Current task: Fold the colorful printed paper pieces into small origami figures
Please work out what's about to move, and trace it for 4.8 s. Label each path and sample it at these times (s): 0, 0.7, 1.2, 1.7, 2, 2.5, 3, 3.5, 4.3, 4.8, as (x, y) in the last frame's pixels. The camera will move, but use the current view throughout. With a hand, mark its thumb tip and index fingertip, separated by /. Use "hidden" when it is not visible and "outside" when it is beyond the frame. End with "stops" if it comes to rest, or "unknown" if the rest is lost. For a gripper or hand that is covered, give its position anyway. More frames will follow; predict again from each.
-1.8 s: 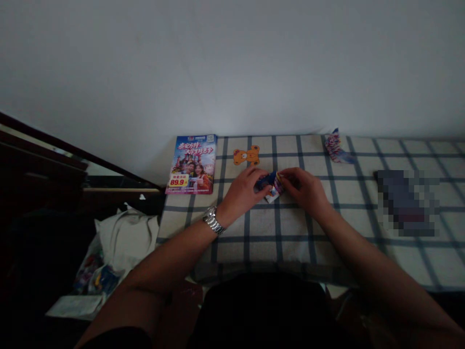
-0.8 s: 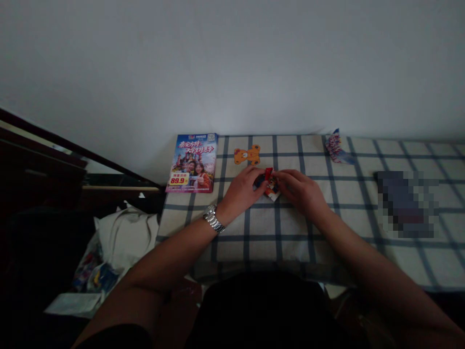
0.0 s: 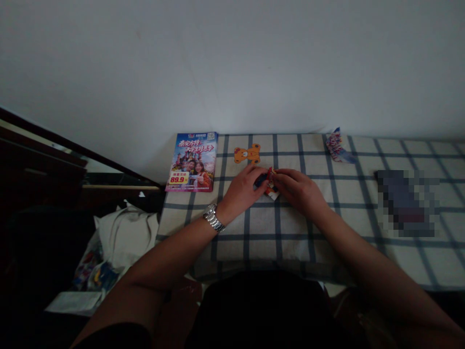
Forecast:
right hand: (278, 185)/(269, 178) (281, 182)/(275, 175) (277, 187)/(272, 182) (275, 186)/(274, 174) (274, 187)/(276, 176) (280, 182)/(283, 173) (284, 179)/(288, 170) (282, 181)/(282, 173) (281, 181)/(282, 181) (287, 176)/(288, 179)

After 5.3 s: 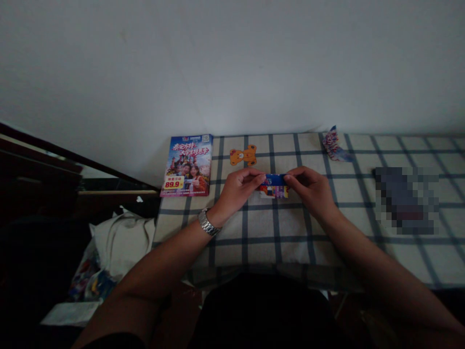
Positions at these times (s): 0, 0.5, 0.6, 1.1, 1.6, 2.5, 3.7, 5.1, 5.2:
folded colorful printed paper piece: (274, 186) (274, 193) (275, 196) (271, 185) (272, 190) (272, 182) (271, 183) (271, 187) (271, 187)
left hand: (267, 176)/(266, 179) (269, 183)/(268, 184) (271, 188)/(272, 186) (267, 180)/(261, 182) (271, 185)/(272, 179) (268, 183)/(268, 179) stops
right hand: (285, 177)/(286, 179) (281, 181)/(283, 184) (279, 184)/(280, 186) (277, 188)/(277, 182) (276, 188)/(276, 187) (282, 182)/(289, 174) (282, 182)/(285, 174) (286, 183)/(287, 185) (284, 182)/(286, 184)

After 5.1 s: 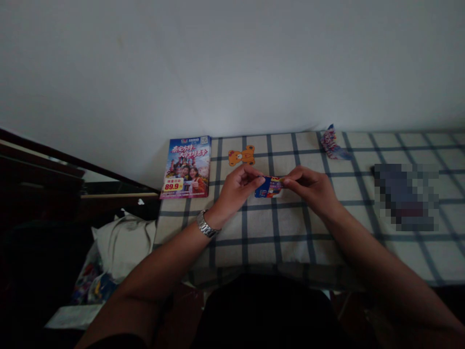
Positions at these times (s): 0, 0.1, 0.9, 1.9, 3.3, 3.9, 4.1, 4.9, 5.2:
left hand: (266, 180)/(259, 178) (266, 180)/(259, 178) (268, 183)/(258, 184) (270, 186)/(264, 188) (268, 181)/(260, 187) (264, 184)/(261, 184) (258, 180)/(257, 179) (266, 189)/(271, 183) (265, 195)/(271, 187)
right hand: (284, 182)/(286, 184) (283, 182)/(284, 183) (282, 180)/(283, 183) (278, 184)/(276, 185) (280, 182)/(281, 193) (284, 177)/(279, 177) (280, 182)/(277, 176) (274, 188)/(265, 175) (274, 188)/(265, 176)

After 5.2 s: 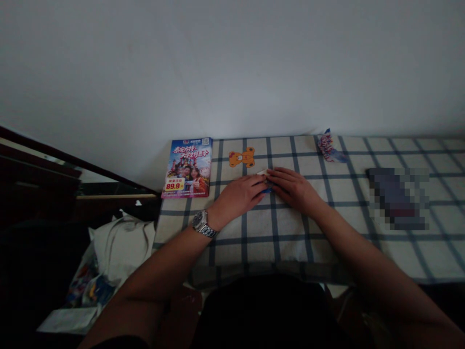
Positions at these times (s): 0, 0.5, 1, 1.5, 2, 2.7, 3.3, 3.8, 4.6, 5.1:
right hand: (273, 190)/(264, 177) (275, 186)/(266, 177) (276, 184)/(267, 176) (277, 185)/(267, 177) (277, 184)/(268, 177) (274, 183)/(271, 179) (274, 185)/(271, 180) (275, 191)/(270, 180) (274, 194)/(269, 192) (278, 189)/(269, 183)

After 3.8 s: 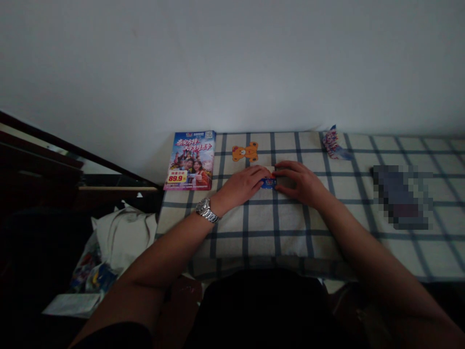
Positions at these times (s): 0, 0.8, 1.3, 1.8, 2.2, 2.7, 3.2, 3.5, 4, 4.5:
right hand: (277, 187)/(273, 176) (277, 189)/(271, 187) (280, 184)/(272, 178) (278, 185)/(271, 181) (276, 185)/(271, 181) (275, 183)/(270, 177) (275, 182)/(269, 176) (275, 185)/(269, 176) (276, 188)/(270, 181) (278, 183)/(272, 180)

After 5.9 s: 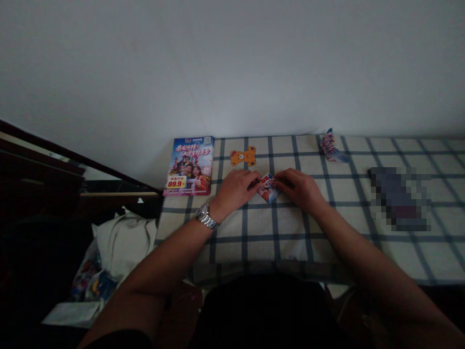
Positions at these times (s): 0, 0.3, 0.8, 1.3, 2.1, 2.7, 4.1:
left hand: (263, 184)/(259, 183) (262, 183)/(259, 181) (262, 181)/(260, 180) (263, 182)/(262, 178) (269, 185)/(268, 182) (268, 182)/(268, 176) (266, 178)/(262, 179)

